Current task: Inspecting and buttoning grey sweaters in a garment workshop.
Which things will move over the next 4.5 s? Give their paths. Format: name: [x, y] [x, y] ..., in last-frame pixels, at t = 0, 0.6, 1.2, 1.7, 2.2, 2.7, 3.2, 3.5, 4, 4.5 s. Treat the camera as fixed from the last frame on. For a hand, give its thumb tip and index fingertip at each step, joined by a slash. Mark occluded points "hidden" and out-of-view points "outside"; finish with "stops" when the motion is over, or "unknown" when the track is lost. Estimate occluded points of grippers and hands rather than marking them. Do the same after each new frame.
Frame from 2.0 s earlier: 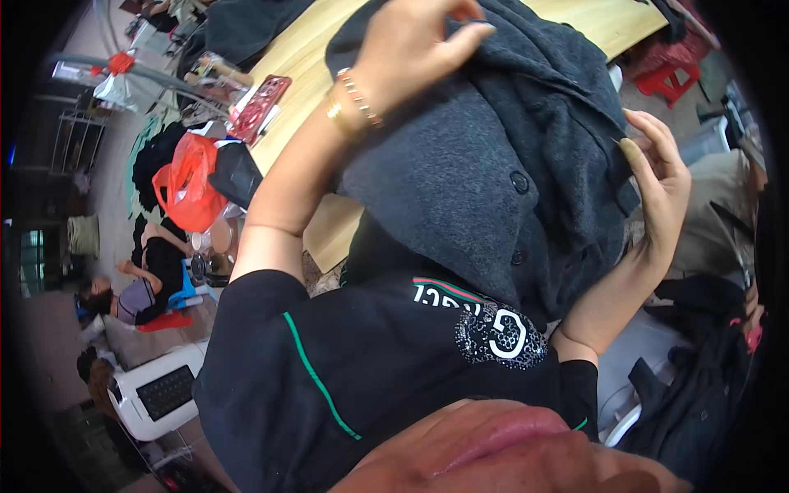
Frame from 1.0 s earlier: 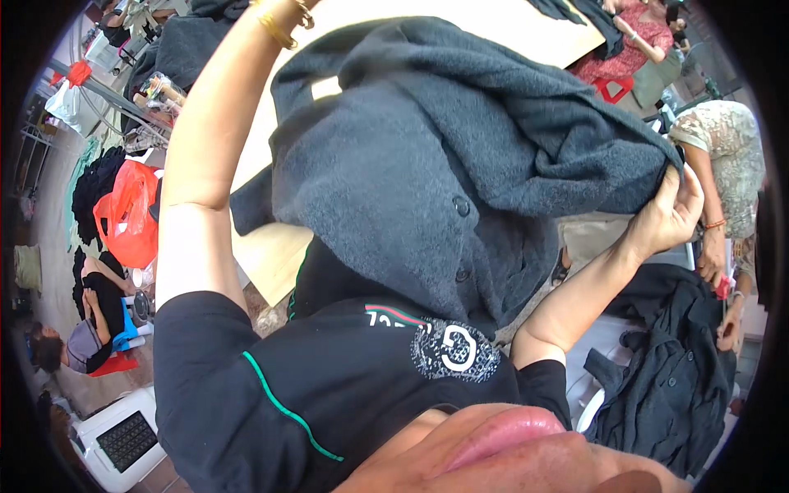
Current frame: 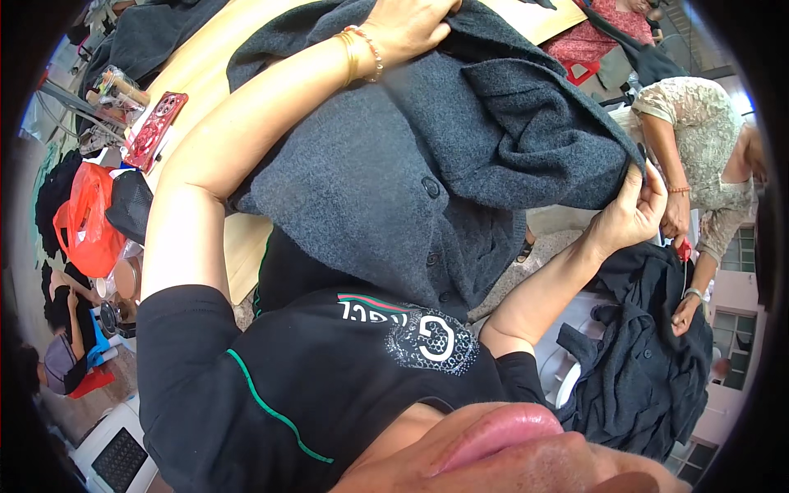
grey buttoned knit sweater: [524, 111] [514, 113] [467, 80] [460, 79] [445, 52] [471, 78] [464, 83] [466, 73] [460, 86] [462, 86]
left hand: [444, 23]/[450, 1] [450, 15]/[447, 13] [503, 95]/[493, 84] [492, 90]/[495, 94] [480, 115]/[478, 72] [465, 104]/[470, 81] [461, 108]/[469, 90] [457, 103]/[463, 96] [409, 80]/[411, 67] [383, 20]/[385, 22]
right hand: [635, 161]/[644, 161] [627, 160]/[636, 160] [495, 144]/[494, 131] [516, 130]/[510, 110] [503, 117]/[504, 96] [492, 129]/[500, 91] [482, 123]/[492, 95] [478, 120]/[491, 101] [507, 166]/[512, 138] [527, 170]/[531, 154]

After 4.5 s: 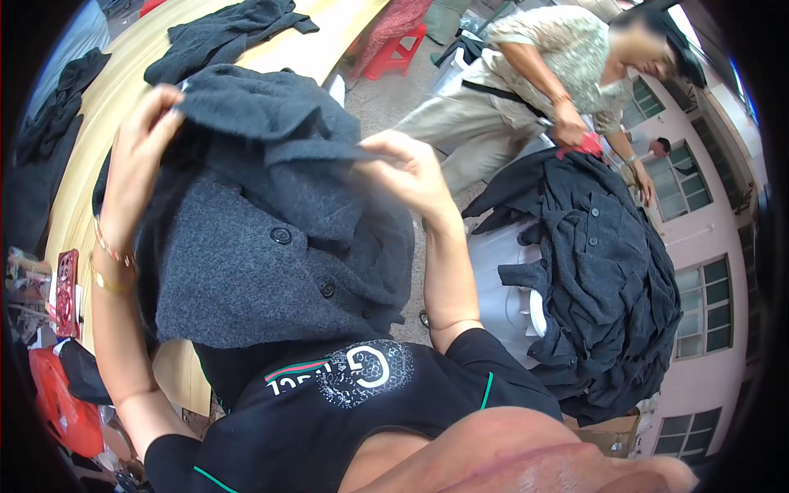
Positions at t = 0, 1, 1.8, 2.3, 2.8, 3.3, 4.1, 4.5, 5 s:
grey buttoned knit sweater: [265, 129] [176, 154] [277, 181] [286, 187] [283, 180] [249, 155] [166, 188] [176, 188] [230, 172]
left hand: [177, 112]/[183, 111] [306, 140]/[301, 140] [273, 160]/[282, 125] [270, 170]/[281, 133] [264, 142]/[268, 123] [173, 182]/[170, 162] [316, 208]/[304, 183] [302, 200]/[303, 187] [278, 247]/[265, 198]
right hand: [363, 165]/[360, 148] [329, 162]/[310, 140] [312, 158]/[307, 110] [312, 167]/[314, 126] [315, 147]/[314, 122] [400, 149]/[394, 122] [357, 253]/[307, 240] [341, 221]/[303, 195] [308, 232]/[276, 214]

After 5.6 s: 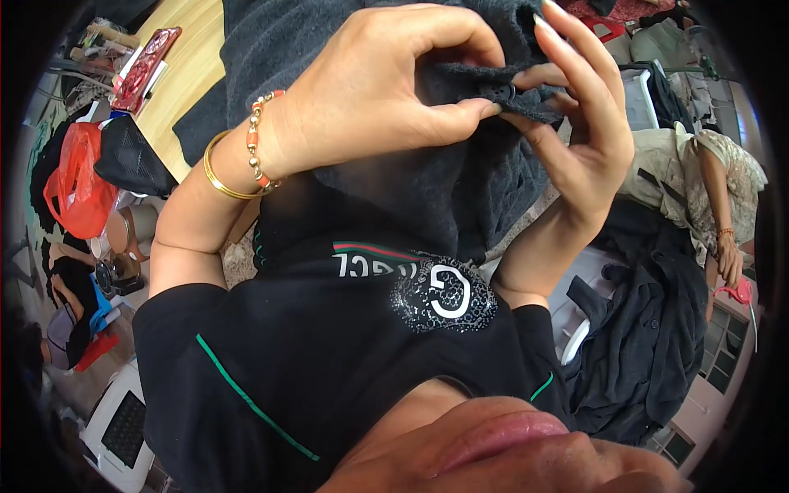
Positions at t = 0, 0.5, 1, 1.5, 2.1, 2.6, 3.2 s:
grey buttoned knit sweater: [456, 86] [462, 121] [480, 131] [514, 67] [523, 50] [533, 60] [423, 75]
left hand: [471, 102]/[489, 64] [470, 103]/[500, 65] [463, 109]/[490, 80] outside outside unknown
right hand: [520, 115]/[528, 36] [534, 117]/[517, 71] [504, 116]/[517, 94] [468, 133]/[449, 97] [644, 193]/[657, 179] [674, 280]/[675, 272] [517, 136]/[533, 102]

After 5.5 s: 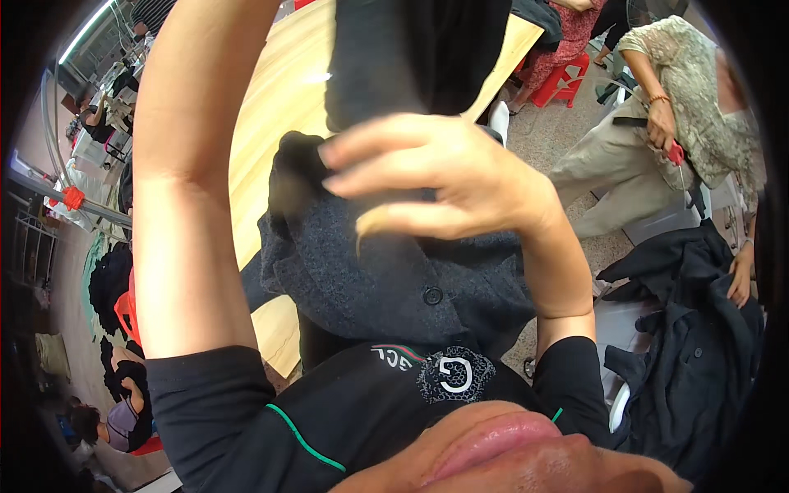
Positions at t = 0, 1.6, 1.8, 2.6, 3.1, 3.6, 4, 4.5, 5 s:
grey buttoned knit sweater: hidden [454, 170] [421, 212] [416, 187] [403, 157] [447, 146] [367, 127] [343, 141] [328, 149]
right hand: [381, 185]/[363, 151] [604, 60]/[599, 41] [599, 70]/[588, 49] [634, 75]/[616, 55] [611, 72]/[601, 61] unknown

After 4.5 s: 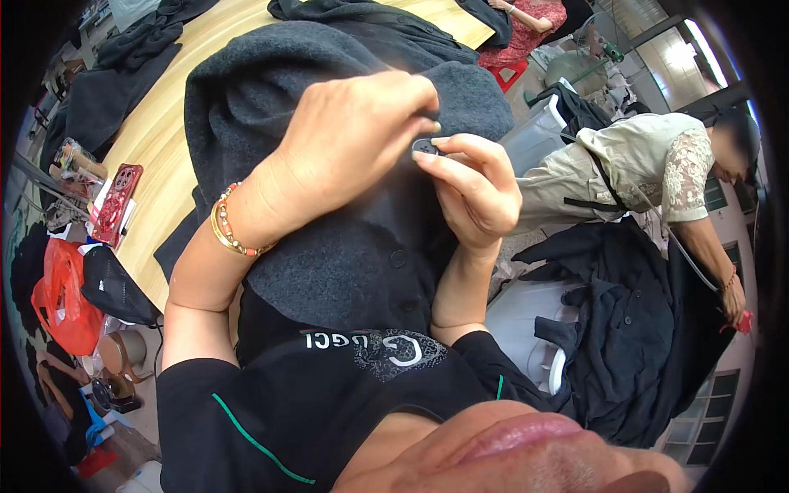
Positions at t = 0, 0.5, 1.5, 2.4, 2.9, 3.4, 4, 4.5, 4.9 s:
grey buttoned knit sweater: [333, 86] [315, 91] [284, 115] [339, 160] [348, 146] [389, 116] [391, 126] [395, 126] [430, 138]
left hand: [419, 123]/[416, 107] [408, 141]/[410, 128] [398, 164]/[405, 139] [375, 174]/[376, 148] [363, 158]/[379, 143] [347, 161]/[353, 144] [273, 126]/[266, 118] [240, 74]/[251, 56] [436, 190]/[441, 175]
right hand: [430, 162]/[424, 150] [431, 169]/[427, 157] [428, 166]/[432, 129] [407, 178]/[415, 149] [407, 167]/[419, 151] [416, 191]/[430, 157] [449, 204]/[452, 194] [443, 220]/[451, 195] [435, 268]/[429, 255]

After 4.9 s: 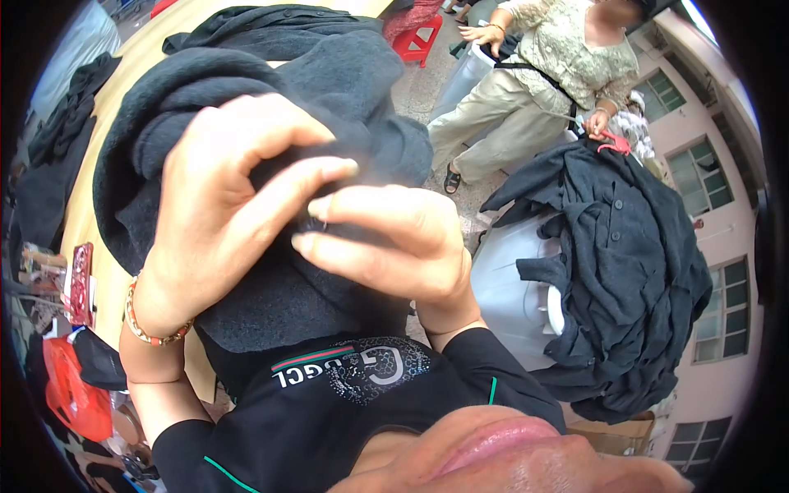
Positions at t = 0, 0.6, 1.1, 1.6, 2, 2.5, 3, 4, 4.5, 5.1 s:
grey buttoned knit sweater: [277, 117] [228, 128] [203, 130] [202, 183] [199, 188] [228, 136] [249, 137] [192, 139] [175, 147] [181, 172]
left hand: [302, 166]/[300, 149] [292, 208]/[295, 161] [289, 203]/[290, 171] [286, 190]/[288, 165] [283, 169]/[286, 151] [232, 199]/[229, 180] [157, 189]/[157, 173] [322, 175]/[313, 167] [285, 240]/[285, 181] [288, 253]/[279, 217]
right hand: [342, 248]/[322, 237] [328, 189]/[316, 183] [333, 195]/[319, 150] [323, 179]/[337, 150] [319, 160]/[335, 137] [362, 205]/[361, 158] [393, 210]/[389, 194] [353, 197]/[334, 193] [353, 201]/[326, 190] [344, 230]/[334, 194]

